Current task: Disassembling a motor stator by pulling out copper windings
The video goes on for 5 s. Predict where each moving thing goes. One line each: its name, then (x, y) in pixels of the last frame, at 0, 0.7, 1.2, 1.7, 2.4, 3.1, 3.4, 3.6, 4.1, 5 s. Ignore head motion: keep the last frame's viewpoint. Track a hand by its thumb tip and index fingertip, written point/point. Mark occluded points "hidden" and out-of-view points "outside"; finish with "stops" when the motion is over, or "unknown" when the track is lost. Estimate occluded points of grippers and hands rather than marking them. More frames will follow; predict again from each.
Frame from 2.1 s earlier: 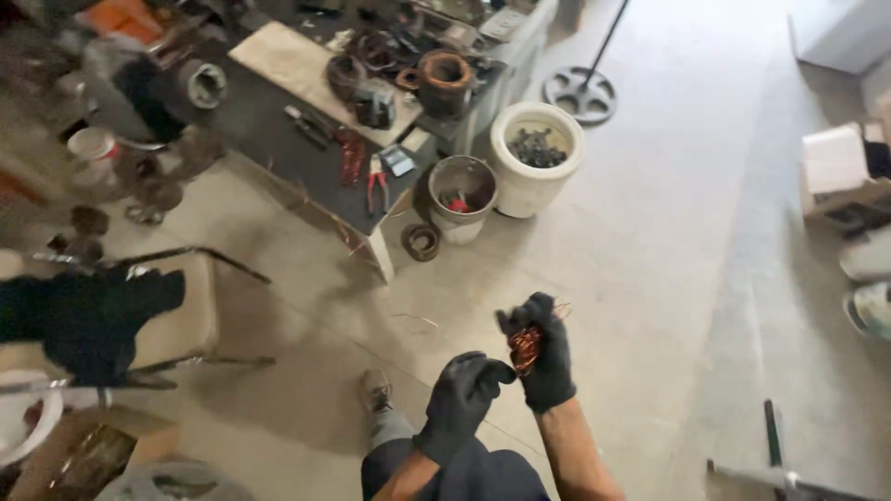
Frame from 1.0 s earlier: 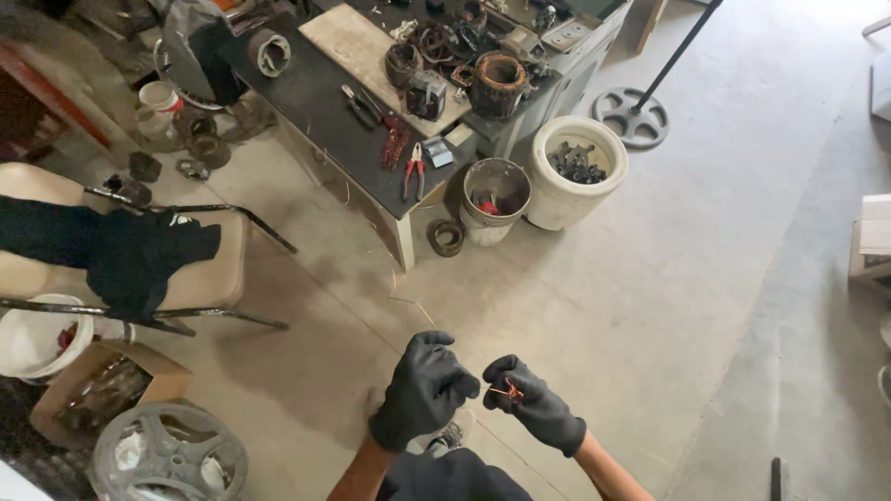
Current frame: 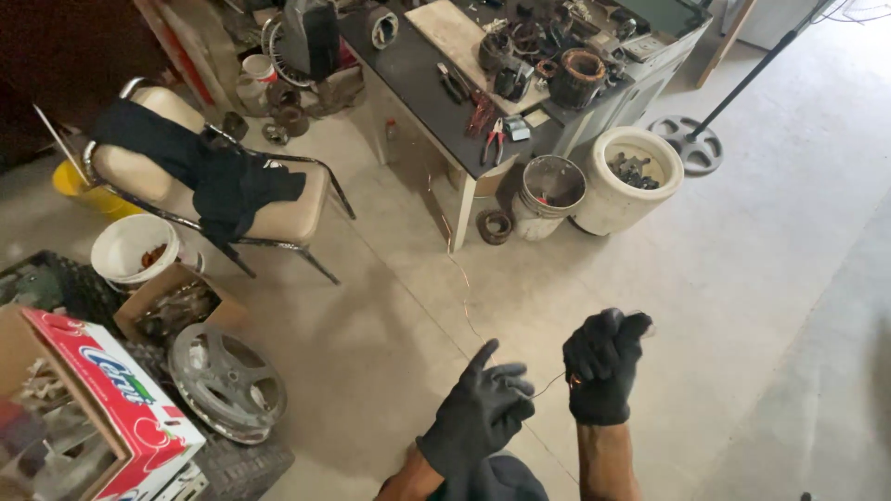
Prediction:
bright copper wire bundle: (574, 379) (507, 409) (549, 297) (543, 263) (484, 248) (481, 312) (481, 324) (481, 255) (477, 243) (458, 255)
left hand: (521, 413)/(529, 419) (472, 382)/(463, 385) (494, 314)/(510, 324) (529, 269)/(503, 236) (494, 257)/(479, 249) (485, 327)/(473, 308) (457, 271)/(466, 275) (469, 274)/(479, 283) (455, 284)/(466, 286) (462, 267)/(459, 279)
right hand: (633, 320)/(601, 325) (499, 407)/(500, 411) (541, 292)/(521, 275) (573, 203)/(563, 244) (533, 232)/(529, 189) (496, 316)/(496, 327) (495, 318)/(488, 326) (494, 267)/(500, 258) (498, 255)/(493, 232) (482, 262)/(479, 250)

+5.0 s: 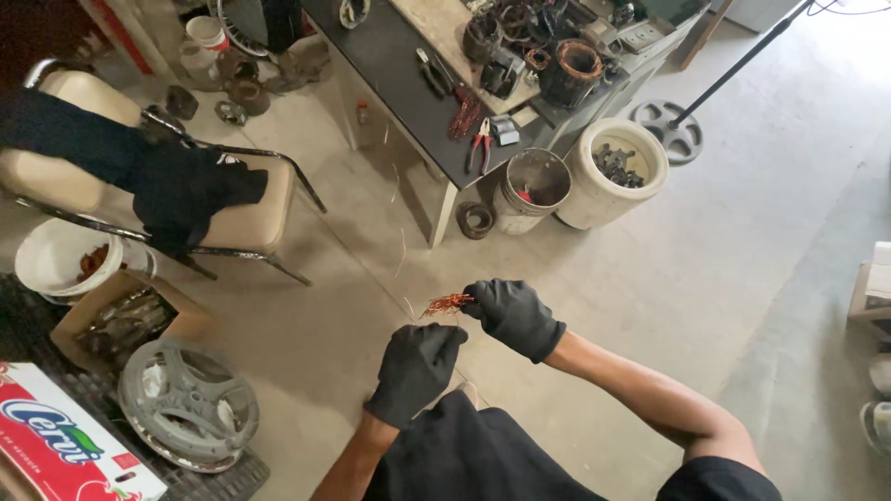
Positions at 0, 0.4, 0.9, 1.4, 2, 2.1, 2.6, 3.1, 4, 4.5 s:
bright copper wire bundle: (450, 303) (431, 323) (396, 330) (426, 216) (425, 143) (436, 85) (399, 116) (356, 103) outside (401, 39)
left hand: (458, 334)/(455, 346) (424, 301)/(422, 306) (378, 297)/(372, 310) (404, 240)/(395, 245) (416, 149)/(416, 148) (424, 147)/(423, 153) (409, 100)/(409, 95) (352, 43)/(358, 46) (380, 24)/(379, 34) (384, 44)/(378, 49)
right hand: (476, 310)/(473, 298) (464, 333)/(447, 319) (428, 317)/(415, 310) (451, 222)/(444, 211) (454, 148)/(439, 142) (465, 108)/(455, 96) (438, 113)/(436, 100) (403, 54)/(413, 39) (412, 5)/(410, 3) (399, 44)/(406, 63)

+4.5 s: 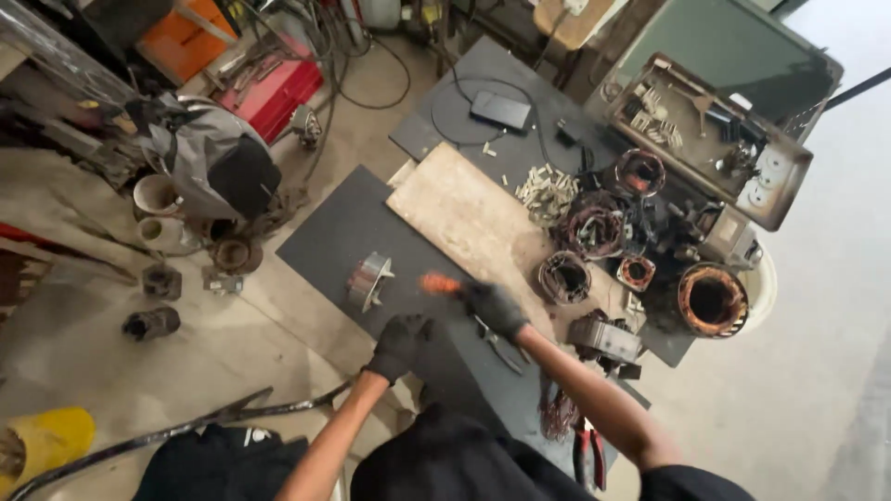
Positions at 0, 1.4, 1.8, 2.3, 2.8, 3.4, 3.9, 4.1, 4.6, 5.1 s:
bright copper wire bundle: (441, 284) (412, 294) (412, 300) (406, 285) (413, 290) (401, 287) (392, 284) (388, 293) (475, 305) (410, 288)
left hand: (430, 326)/(422, 330) (389, 335)/(401, 324) (328, 282)/(328, 283) (341, 276)/(340, 279) (345, 285)/(353, 280) (345, 293)/(352, 285) (346, 276)/(357, 273) (360, 285)/(371, 279) (357, 272)/(363, 270) (341, 279)/(346, 280)
right hand: (445, 306)/(456, 312) (422, 301)/(431, 302) (426, 313)/(444, 305) (403, 298)/(416, 281) (385, 293)/(387, 278) (376, 289)/(379, 282) (385, 303)/(400, 280) (391, 306)/(403, 279) (461, 302)/(480, 304) (372, 309)/(378, 282)

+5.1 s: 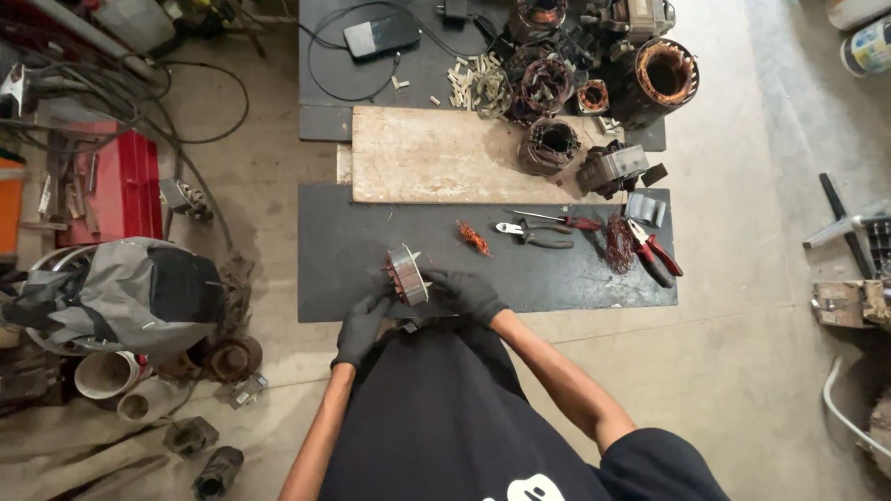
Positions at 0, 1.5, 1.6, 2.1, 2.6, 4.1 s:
left hand: (392, 294)/(393, 292) (374, 293)/(367, 280) (381, 289)/(373, 277) (388, 280)/(385, 279) (394, 292)/(398, 279) (393, 298)/(387, 284)
right hand: (436, 296)/(424, 271) (420, 304)/(418, 287) (419, 300)/(418, 286) (412, 299)/(415, 288) (419, 297)/(417, 285) (436, 295)/(428, 285)

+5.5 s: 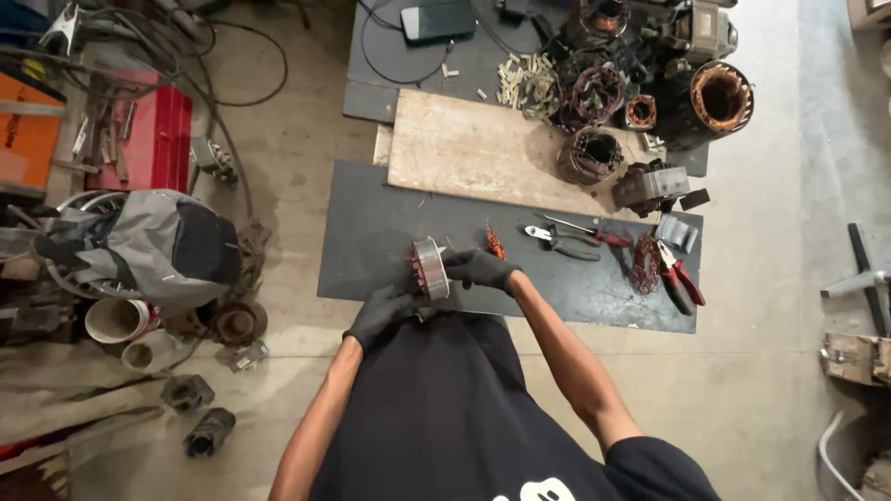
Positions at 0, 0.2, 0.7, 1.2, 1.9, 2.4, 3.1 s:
left hand: (420, 293)/(419, 288) (428, 295)/(423, 287) (424, 292)/(419, 276) (416, 284)/(414, 270) (413, 273)/(414, 266) (417, 289)/(414, 276) (417, 265)/(415, 266)
right hand: (442, 272)/(438, 266) (446, 269)/(443, 260) (433, 266)/(431, 261) (444, 286)/(441, 275) (458, 269)/(459, 263) (439, 273)/(436, 265) (454, 278)/(450, 269)

